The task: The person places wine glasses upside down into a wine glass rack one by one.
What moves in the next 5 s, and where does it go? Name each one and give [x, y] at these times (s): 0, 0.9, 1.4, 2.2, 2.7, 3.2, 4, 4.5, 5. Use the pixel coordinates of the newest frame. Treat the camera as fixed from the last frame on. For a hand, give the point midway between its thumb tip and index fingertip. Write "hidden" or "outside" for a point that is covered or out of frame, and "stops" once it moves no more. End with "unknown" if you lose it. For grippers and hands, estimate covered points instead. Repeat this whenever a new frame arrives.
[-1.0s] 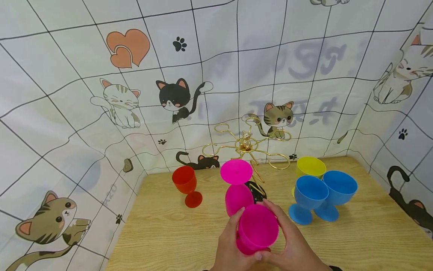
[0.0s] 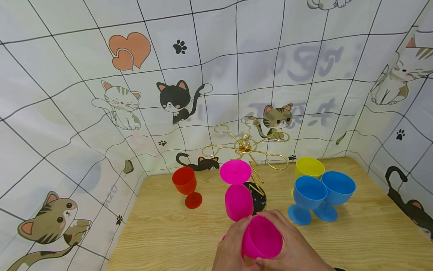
pink plastic wine glass: [258, 239] [252, 226] [256, 218] [254, 227] [247, 232] stops
right hand: [258, 235] [268, 222] [280, 213] [276, 216] [271, 221] [268, 222] [273, 216] [274, 221] [267, 234]

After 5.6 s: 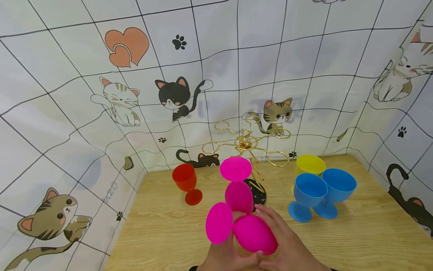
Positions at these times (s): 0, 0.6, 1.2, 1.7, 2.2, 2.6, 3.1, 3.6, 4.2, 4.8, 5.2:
pink plastic wine glass: [247, 231] [247, 232] [248, 234] [254, 228] [254, 232] [253, 235] [239, 230] [217, 217] [189, 183] [190, 166] [196, 162]
left hand: [259, 232] [260, 233] [258, 234] [256, 228] [259, 232] [260, 235] [249, 230] [225, 217] [197, 187] [195, 169] [200, 163]
right hand: [257, 236] [254, 237] [253, 238] [258, 231] [256, 236] [256, 235] [263, 230] [271, 223] [277, 220] [279, 219] [282, 221]

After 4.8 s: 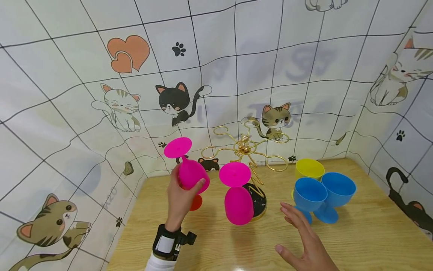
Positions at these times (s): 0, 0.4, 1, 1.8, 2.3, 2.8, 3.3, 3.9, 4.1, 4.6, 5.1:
pink plastic wine glass: [189, 170] [196, 166] [208, 164] [216, 159] [213, 151] [216, 146] [219, 143] [224, 142] stops
left hand: [195, 173] [200, 167] [213, 166] [221, 164] [218, 155] [220, 149] [223, 146] [228, 146] stops

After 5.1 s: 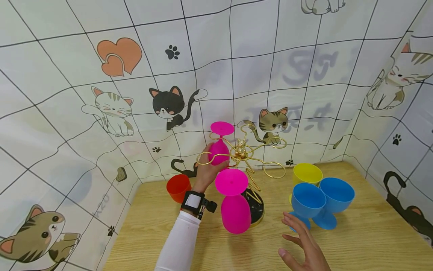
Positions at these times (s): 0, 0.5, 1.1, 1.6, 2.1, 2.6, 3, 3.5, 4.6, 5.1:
left hand: [224, 152] [224, 152] [222, 154] [220, 156] [213, 160] [210, 189] [215, 208] [219, 229] stops
right hand: [283, 230] [283, 229] [282, 230] [282, 230] [278, 234] [273, 236] [274, 236] [282, 235] [323, 211] [317, 203]

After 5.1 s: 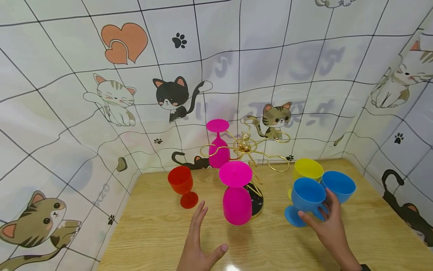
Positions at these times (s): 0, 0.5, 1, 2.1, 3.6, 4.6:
blue plastic wine glass: [305, 201] [306, 200] [306, 201] [308, 216] [258, 242] [254, 243]
left hand: [220, 224] [217, 226] [218, 227] [223, 237] [255, 242] [253, 240]
right hand: [319, 198] [313, 193] [312, 193] [309, 208] [259, 230] [255, 236]

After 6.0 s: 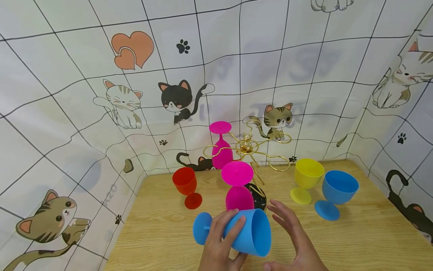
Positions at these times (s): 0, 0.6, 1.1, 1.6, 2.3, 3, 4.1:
blue plastic wine glass: [239, 231] [238, 233] [241, 234] [247, 228] [252, 223] [246, 232] [241, 232]
left hand: [252, 238] [262, 243] [265, 243] [257, 261] [241, 246] [235, 224] [242, 228]
right hand: [271, 226] [264, 231] [263, 233] [266, 227] [273, 224] [268, 232] [265, 234]

